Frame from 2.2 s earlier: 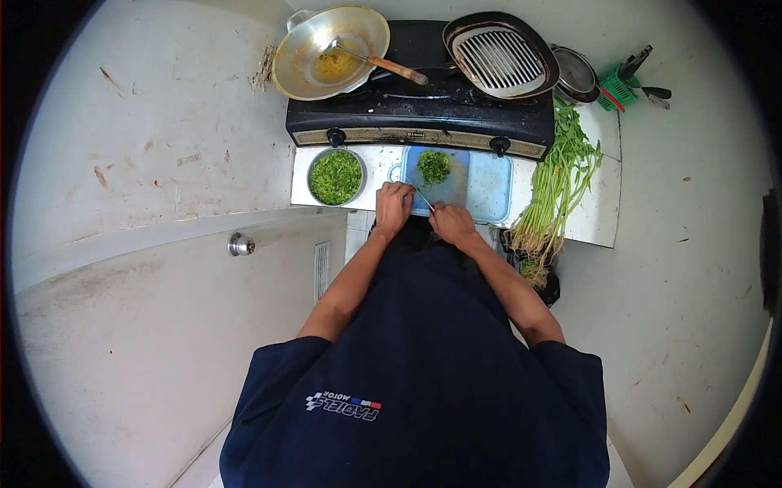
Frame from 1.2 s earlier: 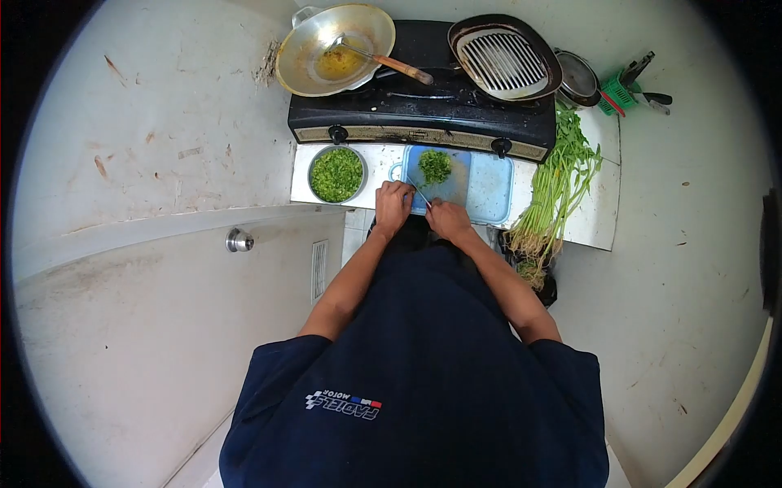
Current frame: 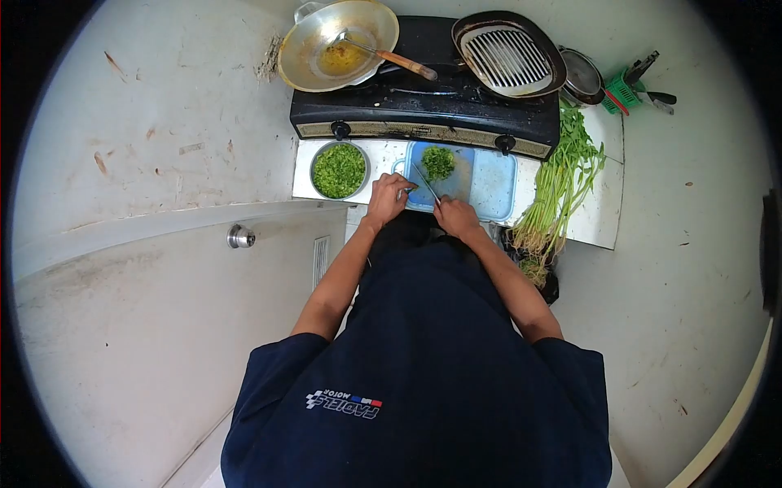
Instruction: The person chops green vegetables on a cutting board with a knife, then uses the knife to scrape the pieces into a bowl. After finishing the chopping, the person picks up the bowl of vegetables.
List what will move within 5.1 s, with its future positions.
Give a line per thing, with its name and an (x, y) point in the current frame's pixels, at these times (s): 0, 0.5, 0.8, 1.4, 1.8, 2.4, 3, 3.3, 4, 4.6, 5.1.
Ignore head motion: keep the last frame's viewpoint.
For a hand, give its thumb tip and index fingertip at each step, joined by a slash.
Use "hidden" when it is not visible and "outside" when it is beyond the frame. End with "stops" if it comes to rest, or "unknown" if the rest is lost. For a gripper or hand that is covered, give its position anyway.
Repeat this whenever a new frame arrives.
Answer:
left hand: (404, 194)/(414, 188) (413, 188)/(415, 186) (414, 185)/(413, 182) (412, 192)/(415, 187) (413, 188)/(403, 179) stops

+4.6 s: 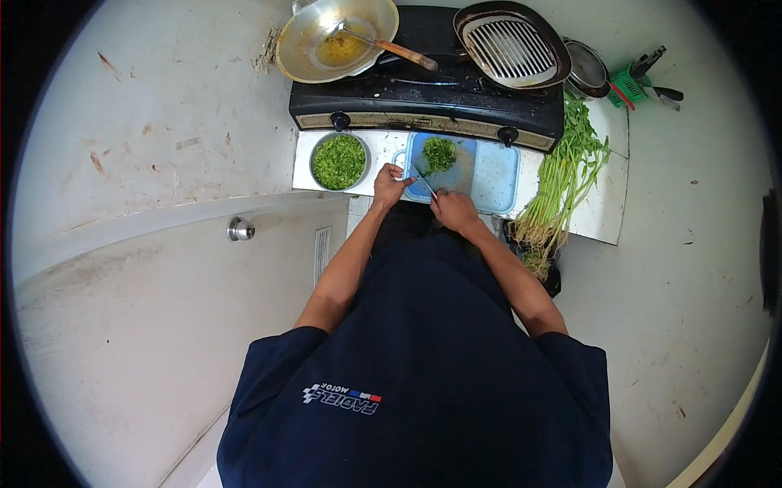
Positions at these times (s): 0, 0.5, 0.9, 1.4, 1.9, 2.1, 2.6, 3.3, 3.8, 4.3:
red-handled kitchen knife: (428, 185) (426, 190) (427, 190) (430, 189) (430, 187) (429, 188) (435, 180) (444, 179) (445, 184) (518, 194)
left hand: (415, 180)/(400, 172) (413, 183)/(401, 172) (414, 182)/(400, 172) (414, 182)/(400, 172) (414, 183)/(400, 173) (414, 183)/(400, 173) (413, 183)/(401, 173) (427, 186)/(435, 162) (426, 190)/(435, 158) (399, 182)/(392, 160)
right hand: (434, 202)/(443, 201) (434, 205)/(444, 203) (434, 207)/(443, 205) (437, 204)/(446, 202) (436, 201)/(446, 200) (435, 202)/(445, 200) (441, 195)/(451, 194) (451, 194)/(460, 188) (452, 200)/(462, 195) (508, 201)/(515, 207)

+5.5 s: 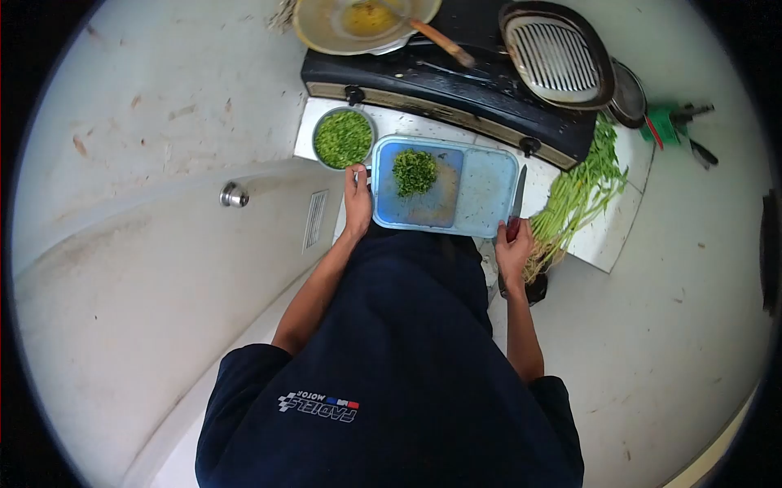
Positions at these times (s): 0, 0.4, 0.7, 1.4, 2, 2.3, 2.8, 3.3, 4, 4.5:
red-handled kitchen knife: (518, 204) (459, 162) (409, 137) (331, 184) (345, 170) (347, 165) (348, 138) (336, 148) (328, 148) (331, 137)
blue plastic cutting board: (444, 187) (376, 166) (359, 169) (366, 173) (369, 180) (365, 187) (366, 179) (364, 180) stops
pile of chopped greens: (414, 172) (336, 160) (327, 157) (335, 154) (310, 162) (313, 162) hidden hidden hidden hidden
left hand: (361, 167)/(367, 169) (295, 172)/(307, 177) (281, 162)/(292, 167) (293, 157)/(304, 160) (297, 161)/(307, 162) (295, 165)/(306, 169) (295, 161)/(307, 163) (296, 157)/(304, 163) stops
right hand: (504, 223)/(510, 226) (452, 178)/(461, 179) (407, 146)/(417, 142) (344, 191)/(359, 177) (351, 179)/(368, 170) (352, 172)/(370, 163) (351, 143)/(372, 139) (342, 151)/(361, 149) (333, 151)/(353, 147) (333, 142)/(355, 136)

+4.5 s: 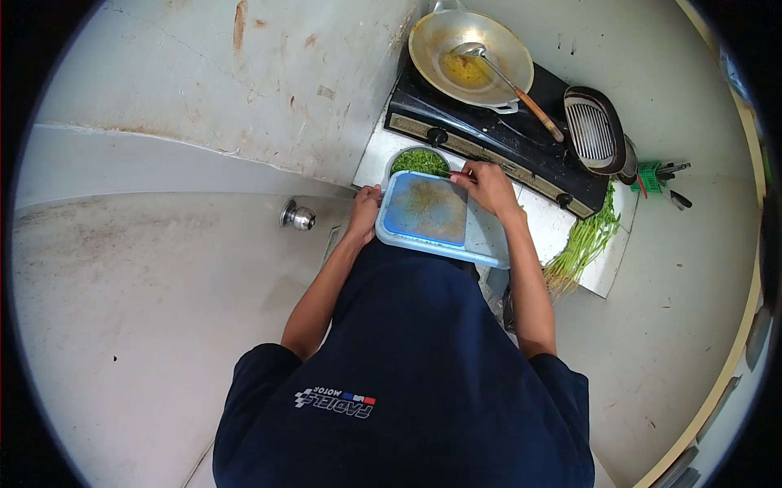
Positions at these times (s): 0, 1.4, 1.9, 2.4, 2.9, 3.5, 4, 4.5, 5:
red-handled kitchen knife: (445, 174) (441, 180) (449, 177) (488, 183) (469, 174) (467, 174) (468, 176) (470, 175) (470, 195)
blue plastic cutting board: (444, 218) (445, 221) (430, 216) (415, 218) (411, 218) (419, 215) stops
left hand: (377, 183)/(384, 194) (378, 185)/(383, 194) (353, 191)/(361, 198) (335, 205)/(346, 210) (332, 208)/(341, 213) (339, 204)/(348, 210) stops
right hand: (452, 180)/(465, 178) (445, 185)/(458, 184) (455, 182)/(466, 182) (508, 191)/(518, 185) (489, 182)/(497, 172) (486, 185)/(497, 177) (485, 186)/(496, 182) (484, 187)/(496, 183) (489, 199)/(503, 194)

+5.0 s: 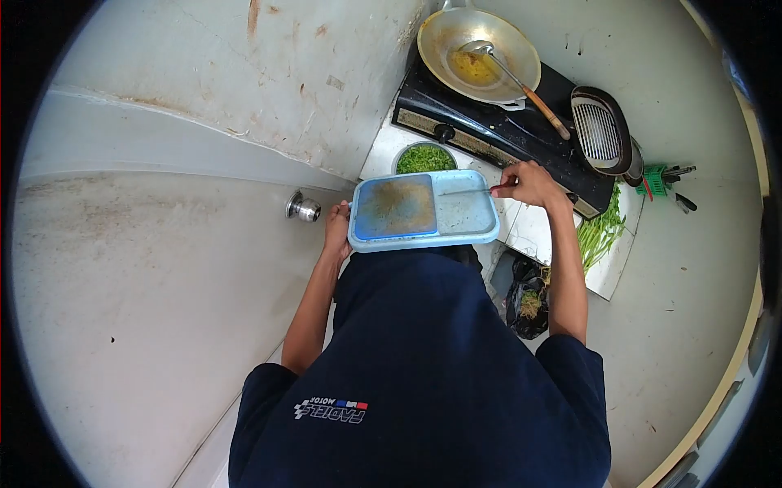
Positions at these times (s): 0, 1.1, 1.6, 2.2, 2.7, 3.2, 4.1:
red-handled kitchen knife: (477, 190) (454, 164) (471, 173) (475, 192) (463, 164) (444, 153) (463, 188)
blue plastic cutting board: (424, 210) (439, 209) (438, 209) (432, 210) (445, 208) (426, 208) (467, 210)
left hand: (343, 200)/(352, 202) (361, 192)/(369, 196) (359, 189)/(367, 197) (354, 190)/(364, 196) (369, 179)/(376, 188) (348, 192)/(356, 199) (402, 168)/(407, 175)
right hand: (495, 195)/(509, 190) (472, 176)/(478, 166) (484, 181)/(490, 179) (492, 197)/(492, 197) (476, 177)/(479, 175) (462, 162)/(463, 155) (491, 195)/(485, 186)

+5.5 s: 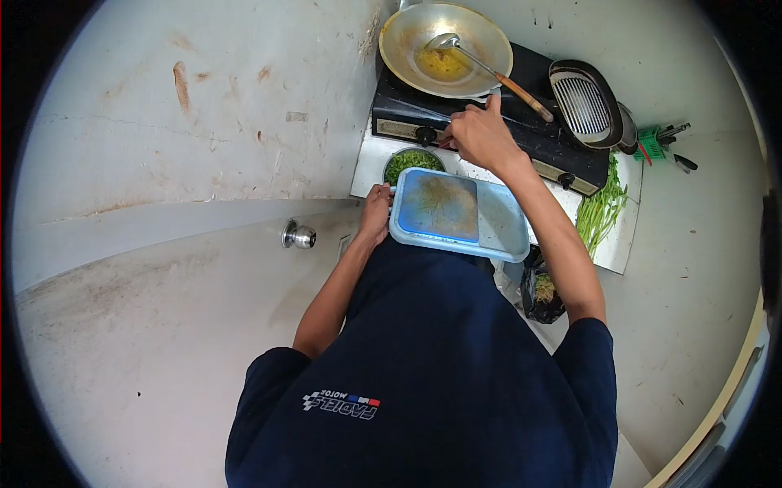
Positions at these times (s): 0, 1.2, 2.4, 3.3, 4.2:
red-handled kitchen knife: (440, 145) (449, 156) (477, 171) (584, 231) (573, 204)
blue plastic cutting board: (459, 213) (464, 224) (448, 212) (523, 218) (514, 203)
left hand: (387, 183)/(394, 190) (397, 186)/(402, 192) (378, 183)/(385, 192) (468, 179)/(471, 189) (482, 196)/(456, 184)
right hand: (462, 140)/(453, 141) (475, 149)/(464, 149) (488, 185)/(499, 191) (565, 245)/(573, 240) (553, 221)/(563, 216)

